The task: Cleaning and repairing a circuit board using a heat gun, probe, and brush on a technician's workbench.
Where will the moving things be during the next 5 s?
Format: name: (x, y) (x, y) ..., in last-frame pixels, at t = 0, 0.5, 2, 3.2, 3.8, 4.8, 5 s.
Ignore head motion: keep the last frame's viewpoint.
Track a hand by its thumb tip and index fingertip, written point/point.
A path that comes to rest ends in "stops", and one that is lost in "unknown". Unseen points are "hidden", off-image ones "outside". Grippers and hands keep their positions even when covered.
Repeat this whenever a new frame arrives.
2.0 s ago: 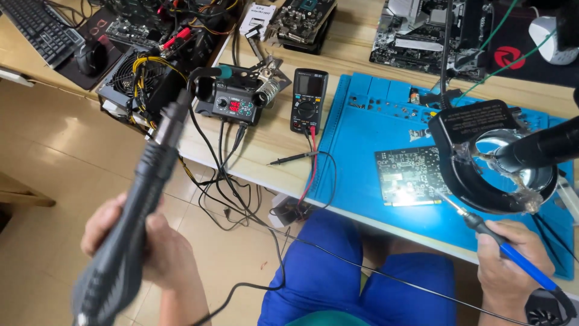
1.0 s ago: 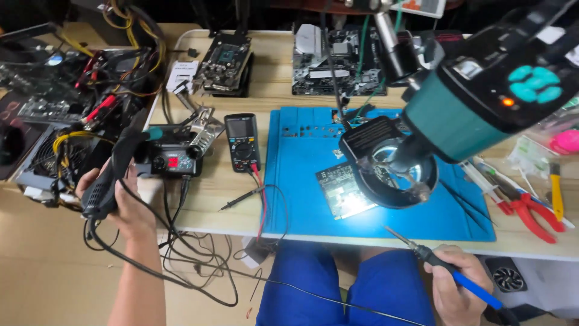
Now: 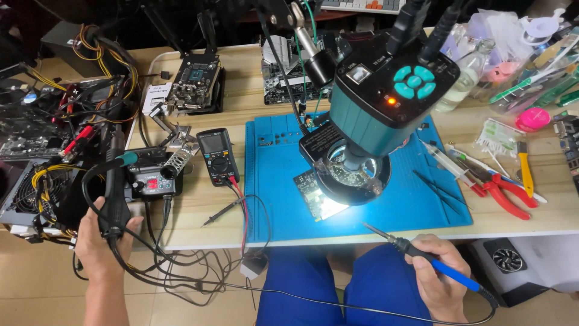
blue-handled soldering iron: (423, 257) (430, 258) (408, 273) (362, 264) (356, 263) (330, 264) (321, 269)
yellow-handled brush: (526, 169) (526, 169) (526, 169) (526, 169) (526, 169) (560, 200) (507, 215)
left hand: (138, 218)/(99, 200) (109, 238)/(113, 199) (314, 295)/(318, 296) (365, 267)/(358, 260) (359, 268)/(358, 262) (336, 278)/(322, 272) (325, 279)/(314, 273)
right hand: (417, 257)/(414, 243) (424, 257)/(422, 245) (400, 275)/(406, 263) (362, 261)/(360, 253) (441, 223)/(441, 214) (559, 188)/(548, 179) (516, 224)/(505, 193)

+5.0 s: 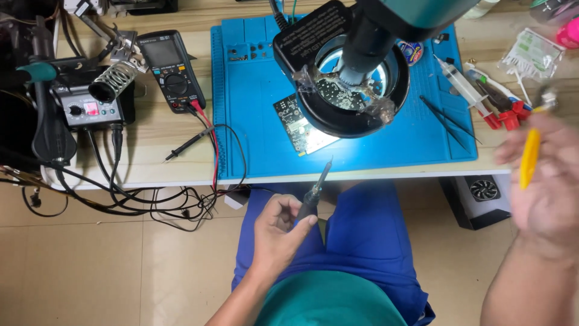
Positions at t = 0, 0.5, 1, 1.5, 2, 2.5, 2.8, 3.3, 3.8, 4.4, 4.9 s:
blue-handled soldering iron: (308, 206) (312, 210) (363, 217) (373, 224) (371, 224) (325, 227) (324, 224) (278, 235) (36, 185) (60, 124) (87, 95)
yellow-handled brush: (532, 149) (454, 206) (485, 210) (519, 215) (531, 192) (540, 96) (534, 86) (538, 93) stops
left hand: (312, 217)/(301, 211) (316, 220)/(305, 214) (361, 226)/(354, 217) (368, 230)/(368, 230) (364, 232)/(362, 238) (317, 236)/(323, 233) (316, 236)/(321, 228) (272, 256)/(273, 235) (47, 216)/(16, 197) (46, 149)/(45, 128) (78, 116)/(72, 101)
right hand: (541, 160)/(534, 123) (442, 203)/(433, 191) (477, 197)/(468, 195) (504, 207)/(496, 201) (518, 185)/(515, 177) (506, 100)/(537, 72) (511, 100)/(541, 74) (457, 162)/(465, 145) (447, 159)/(457, 146) stops

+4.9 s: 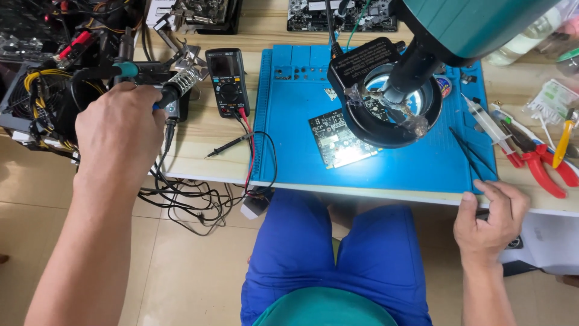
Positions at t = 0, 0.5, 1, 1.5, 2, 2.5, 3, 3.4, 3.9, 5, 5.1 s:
black tweezers: (472, 154) (468, 157) (478, 146) (465, 150) (448, 148) (445, 146) (443, 150) (447, 131) hidden (365, 62) (366, 62)
left hand: (157, 112)/(154, 99) (210, 144)/(187, 110) (441, 308)/(456, 288) (479, 308)/(474, 287) outside/(442, 320) (315, 139)/(313, 142) (320, 146)/(311, 125) (327, 152)/(311, 123) (320, 148)/(311, 136) (316, 144)/(310, 137) (315, 144)/(310, 137)
right hand: (473, 194)/(479, 182) (470, 168)/(482, 153) (462, 157)/(472, 151) (445, 151)/(444, 145) (432, 153)/(433, 146) (431, 150)/(434, 144) (428, 151)/(431, 146) (418, 130)/(426, 120) (390, 108)/(391, 100) (394, 152)/(392, 150) (393, 152)/(390, 150)

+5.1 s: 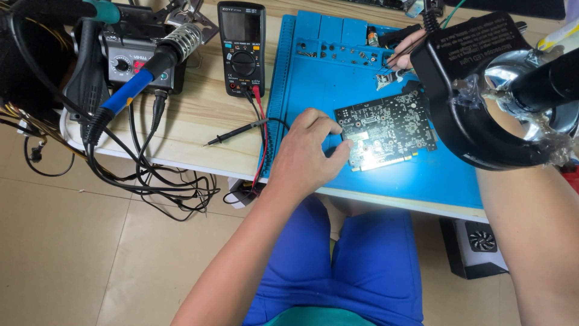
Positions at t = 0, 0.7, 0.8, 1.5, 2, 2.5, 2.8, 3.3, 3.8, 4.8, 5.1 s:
black tweezers: (407, 50) (408, 47) (407, 48) (415, 110) (429, 143) hidden hidden hidden hidden hidden hidden
left hand: (345, 144)/(339, 135) (345, 143)/(338, 134) (345, 143)/(338, 135) (346, 143)/(337, 136) (353, 150)/(345, 123) (372, 181)/(355, 109) (372, 182)/(356, 111) (368, 178)/(353, 112) stops
right hand: (420, 159)/(418, 156) (417, 144)/(412, 143) (415, 109)/(410, 110) (415, 111)/(408, 114) (420, 142)/(422, 146) (420, 148)/(422, 147) (418, 147)/(419, 147) (416, 153)/(416, 153) (416, 154)/(417, 162) (423, 150)/(420, 161) (422, 151)/(419, 163)

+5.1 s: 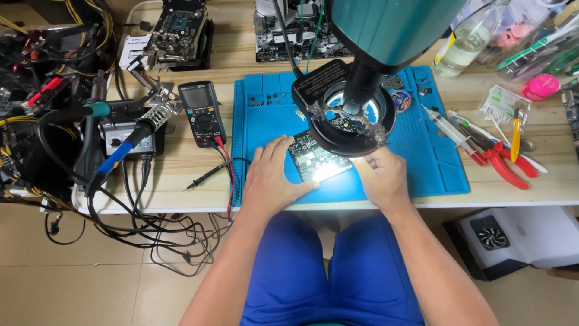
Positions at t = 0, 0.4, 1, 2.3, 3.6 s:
black tweezers: hidden (376, 150) (375, 149) (392, 132) hidden
right hand: (362, 158)/(362, 168) (362, 158)/(361, 170) (362, 158)/(361, 170) (357, 144)/(359, 138) (346, 149)/(347, 143)

